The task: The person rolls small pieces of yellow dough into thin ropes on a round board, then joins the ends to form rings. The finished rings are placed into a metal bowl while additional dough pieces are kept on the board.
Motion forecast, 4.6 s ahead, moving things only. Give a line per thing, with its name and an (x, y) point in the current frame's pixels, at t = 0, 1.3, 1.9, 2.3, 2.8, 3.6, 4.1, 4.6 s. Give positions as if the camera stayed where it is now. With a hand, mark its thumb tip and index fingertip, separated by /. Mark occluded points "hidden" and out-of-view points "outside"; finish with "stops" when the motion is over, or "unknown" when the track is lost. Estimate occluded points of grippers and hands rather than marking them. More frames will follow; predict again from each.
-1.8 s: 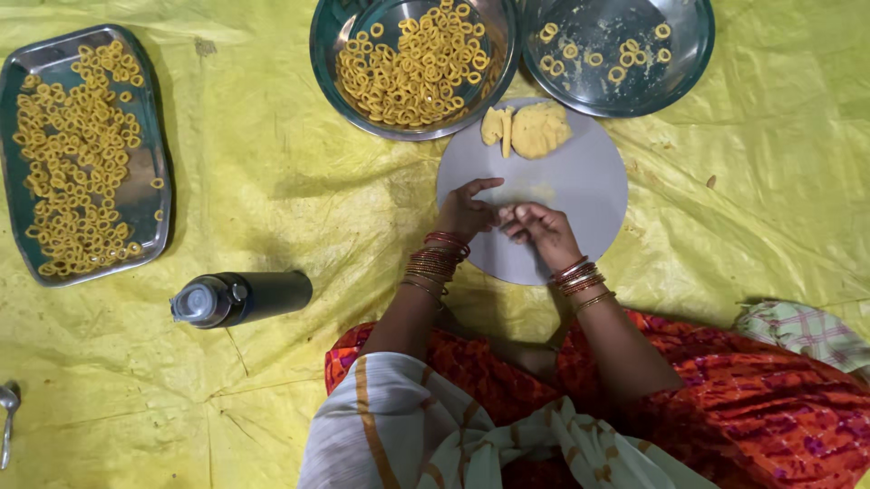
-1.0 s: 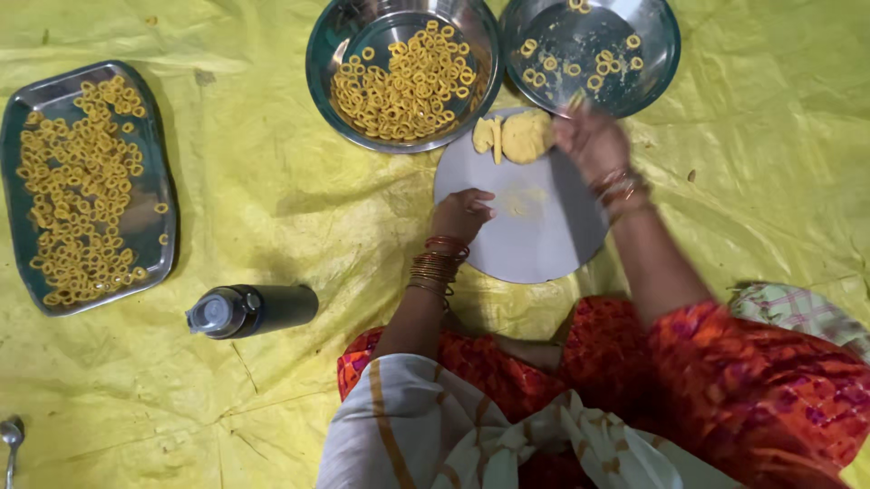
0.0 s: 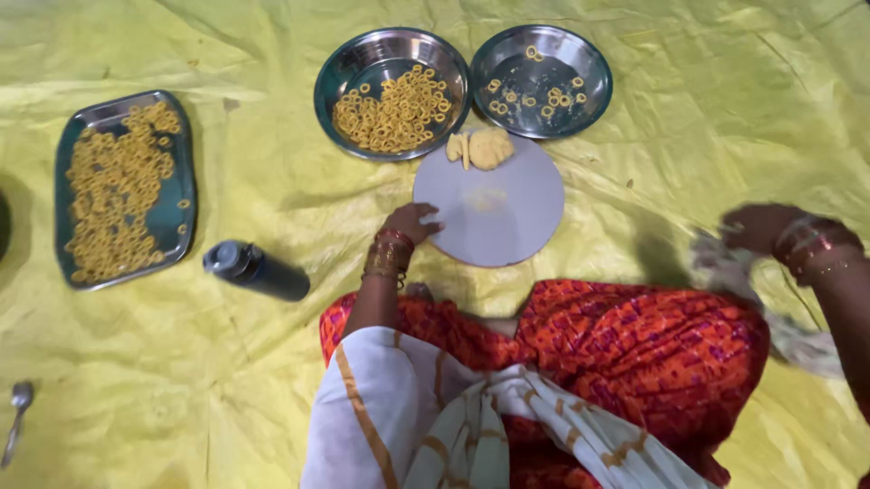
white and pink checked cloth: (750, 292) (478, 282) (471, 313) (425, 278) (420, 271) stops
left hand: (444, 227)/(437, 210) (427, 284)/(431, 276) (476, 343)/(478, 333) (479, 349)/(480, 339) (473, 324)/(474, 314) (454, 177)/(449, 166) (459, 199)/(451, 188) (461, 189)/(453, 183)
right hand: (727, 234)/(732, 232) (538, 265)/(546, 263) (521, 311)/(545, 312) (533, 328)/(555, 321) (511, 296)/(535, 294) (508, 208)/(505, 206) (538, 133)/(533, 133) (485, 130)/(482, 125)

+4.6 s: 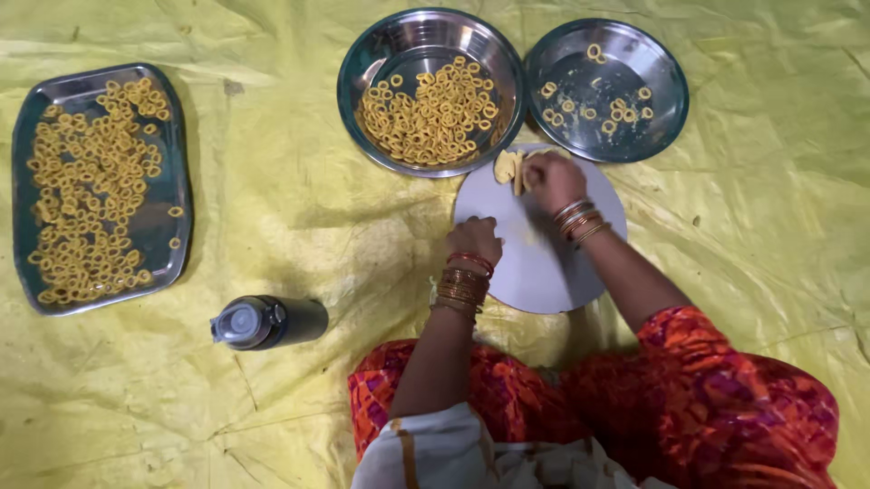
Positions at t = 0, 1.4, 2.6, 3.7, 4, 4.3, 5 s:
thin yellow dough rope: (518, 174) (518, 174) (515, 180) (539, 232) (542, 237) (542, 244) hidden
left hand: (503, 242)/(492, 232) (480, 246)/(467, 226) (495, 248)/(484, 232) (499, 276)/(482, 229) (501, 270)/(483, 232) (491, 253)/(482, 227) (502, 257)/(482, 229)
right hand: (535, 172)/(531, 165) (596, 86)/(594, 79) (524, 167)/(520, 164) (562, 271)/(537, 236) (557, 277)/(535, 233) (554, 248)/(547, 228) (512, 257)/(546, 224)

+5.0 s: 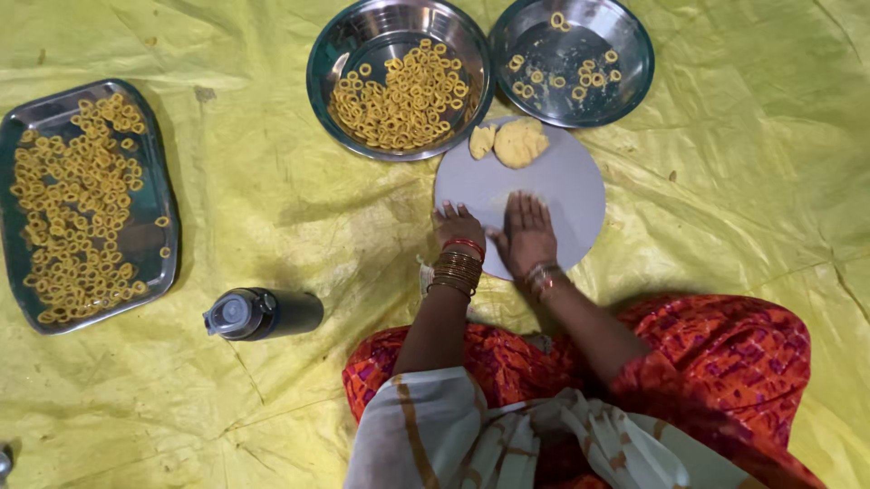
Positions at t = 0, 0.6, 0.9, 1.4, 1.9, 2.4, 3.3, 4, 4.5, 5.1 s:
thin yellow dough rope: hidden hidden (505, 219) (518, 213) (512, 212) (514, 204) (512, 202) (529, 205) (532, 203) (520, 211)
left hand: (480, 227)/(458, 203) (468, 233)/(460, 206) (476, 239)/(466, 218) (493, 247)/(471, 227) (481, 243)/(466, 227) (479, 233)/(475, 232) (483, 224)/(472, 218) (478, 228)/(476, 229) (479, 223)/(478, 225) (477, 223)/(464, 204)
right hand: (489, 225)/(517, 190) (493, 205)/(525, 175) (489, 253)/(512, 225) (506, 246)/(534, 208) (501, 248)/(525, 207) (505, 247)/(529, 205) (494, 239)/(492, 214) (500, 223)/(508, 188) (495, 217)/(508, 186) (495, 244)/(504, 205)

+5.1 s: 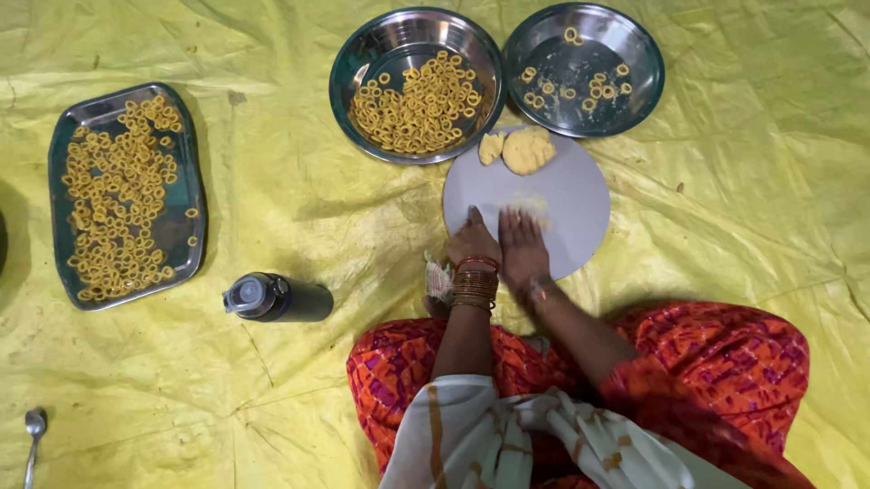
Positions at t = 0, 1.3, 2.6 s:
thin yellow dough rope: (523, 217) (551, 219) (520, 209)
left hand: (480, 226)/(469, 209) (481, 234)/(476, 234) (483, 228)/(474, 222)
right hand: (498, 248)/(507, 210) (503, 239)/(522, 204) (504, 230)/(519, 197)

